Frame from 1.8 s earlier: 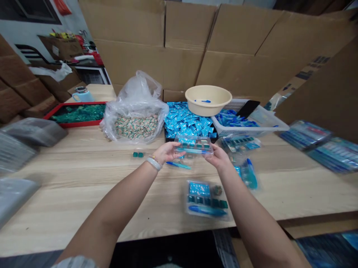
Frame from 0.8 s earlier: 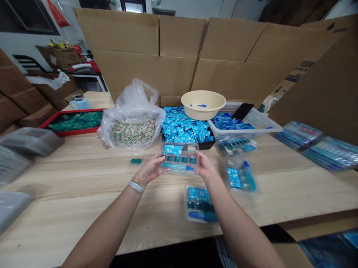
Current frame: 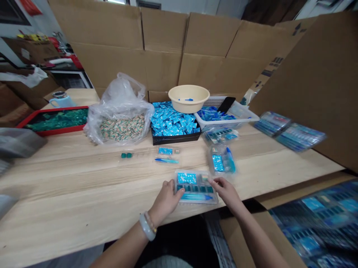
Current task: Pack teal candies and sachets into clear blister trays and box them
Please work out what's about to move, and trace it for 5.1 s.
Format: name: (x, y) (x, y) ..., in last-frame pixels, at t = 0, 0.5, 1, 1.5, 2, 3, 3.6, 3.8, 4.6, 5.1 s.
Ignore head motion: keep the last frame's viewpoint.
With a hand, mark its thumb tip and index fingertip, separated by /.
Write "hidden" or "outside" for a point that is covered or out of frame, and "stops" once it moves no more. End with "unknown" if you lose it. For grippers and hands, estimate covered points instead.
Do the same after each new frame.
small beige and green wrapped candy: hidden (173, 166) (176, 155) (179, 147) (180, 146) (177, 150) (177, 149) (177, 149) (172, 146) hidden
right hand: (211, 180)/(215, 184) (179, 155)/(174, 158) (178, 159)/(180, 154) (178, 146)/(182, 146) (180, 148)/(178, 149) (179, 150)/(178, 153) (179, 150)/(178, 153) (178, 150)/(178, 153) (173, 144)/(174, 146) (177, 149)/(180, 148)

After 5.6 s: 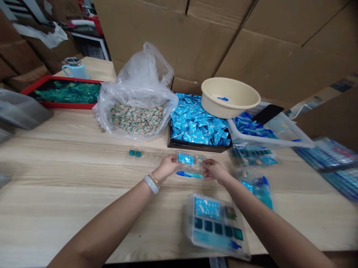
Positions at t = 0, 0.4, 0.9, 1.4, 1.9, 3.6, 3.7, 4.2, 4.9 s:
clear blister tray with sachet and blue pen: (190, 166) (159, 171) (177, 169) (193, 167) hidden (194, 167) stops
small beige and green wrapped candy: hidden hidden hidden hidden (282, 205) (270, 180) (276, 179) (273, 183) (273, 183)
left hand: (182, 163)/(182, 161) (149, 171)/(150, 163) unknown
right hand: (202, 162)/(203, 164) (195, 171)/(193, 168) (202, 162)/(207, 162) (307, 221)/(309, 216) (291, 211)/(293, 207) (287, 181)/(279, 176) (298, 181)/(292, 177) (252, 105)/(246, 116) (129, 120)/(131, 106)

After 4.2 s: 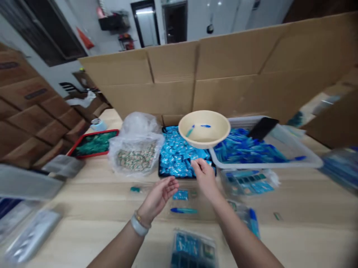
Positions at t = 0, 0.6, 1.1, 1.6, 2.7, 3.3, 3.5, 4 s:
filled clear blister tray: (194, 250) (193, 253) (193, 256) (193, 256) (184, 240) (182, 233) stops
stack of filled clear blister trays: hidden hidden (183, 266) outside (179, 249) hidden hidden hidden
left hand: (170, 178)/(173, 177) (101, 167)/(116, 168) (163, 246)/(167, 232) (179, 267)/(175, 228) (173, 245)/(167, 226) (118, 217)/(122, 215) (55, 227)/(60, 231) (35, 235)/(35, 221)
right hand: (192, 161)/(192, 168) (115, 181)/(118, 168) (209, 252)/(212, 245) outside/(204, 246) unknown

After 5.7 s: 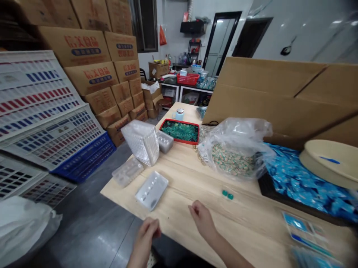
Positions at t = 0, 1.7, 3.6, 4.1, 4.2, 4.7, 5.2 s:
clear bag of teal candies: (201, 112) (204, 108) (193, 111) (201, 103) (203, 98) (201, 116) (195, 176)
black scissors: (211, 124) hidden (227, 124) (231, 127) (235, 127) (251, 156) (249, 189)
left hand: (161, 218)/(159, 231) (204, 111)/(203, 112) (188, 109)/(181, 109) (201, 90)/(200, 95) (202, 82)/(203, 88) (206, 90)/(202, 98) (216, 212)/(211, 208)
right hand: (192, 205)/(193, 211) (212, 122)/(210, 124) (226, 121)/(223, 124) (232, 123)/(228, 126) (236, 123)/(232, 127) (257, 148)/(246, 150) (251, 184)/(244, 184)

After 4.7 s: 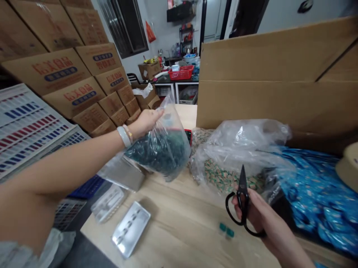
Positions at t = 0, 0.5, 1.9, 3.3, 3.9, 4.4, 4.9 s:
clear bag of teal candies: (161, 147) (178, 212) (171, 213) (178, 215) (177, 214) (178, 220) (176, 224)
black scissors: (243, 199) (246, 248) hidden outside outside outside outside
left hand: (165, 109)/(161, 121) outside/(197, 266) (176, 172)/(176, 174) (165, 261)/(161, 264) (166, 261)/(162, 266) (151, 251)/(149, 257) (160, 242)/(158, 247)
right hand: (249, 192)/(235, 188) (247, 244)/(238, 237) (181, 223)/(180, 226) outside outside/(186, 262) outside outside

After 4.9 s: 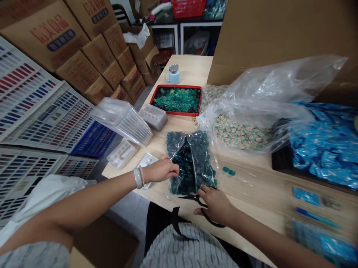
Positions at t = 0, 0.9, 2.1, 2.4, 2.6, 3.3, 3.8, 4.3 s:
clear bag of teal candies: (191, 162) (194, 162) (188, 163) (188, 164) (189, 165) (186, 169) (186, 167) (187, 161)
black scissors: (200, 199) (194, 213) (176, 174) (176, 160) (173, 152) (202, 131) (185, 128) (205, 120)
strip of clear plastic film: hidden hidden hidden hidden hidden (176, 93) (183, 71) (194, 62)
left hand: (178, 174)/(175, 177) (177, 166)/(176, 169) (170, 147)/(169, 149) (173, 144)/(170, 148) (173, 140)/(170, 143) (173, 75)/(170, 77) (187, 39)/(183, 47) (187, 50)/(186, 49)
right hand: (195, 211)/(199, 197) (198, 196)/(186, 224) (184, 159)/(169, 173) (180, 150)/(166, 161) (180, 145)/(168, 155) (195, 136)/(201, 134) (177, 134)/(182, 126) (202, 124)/(206, 123)

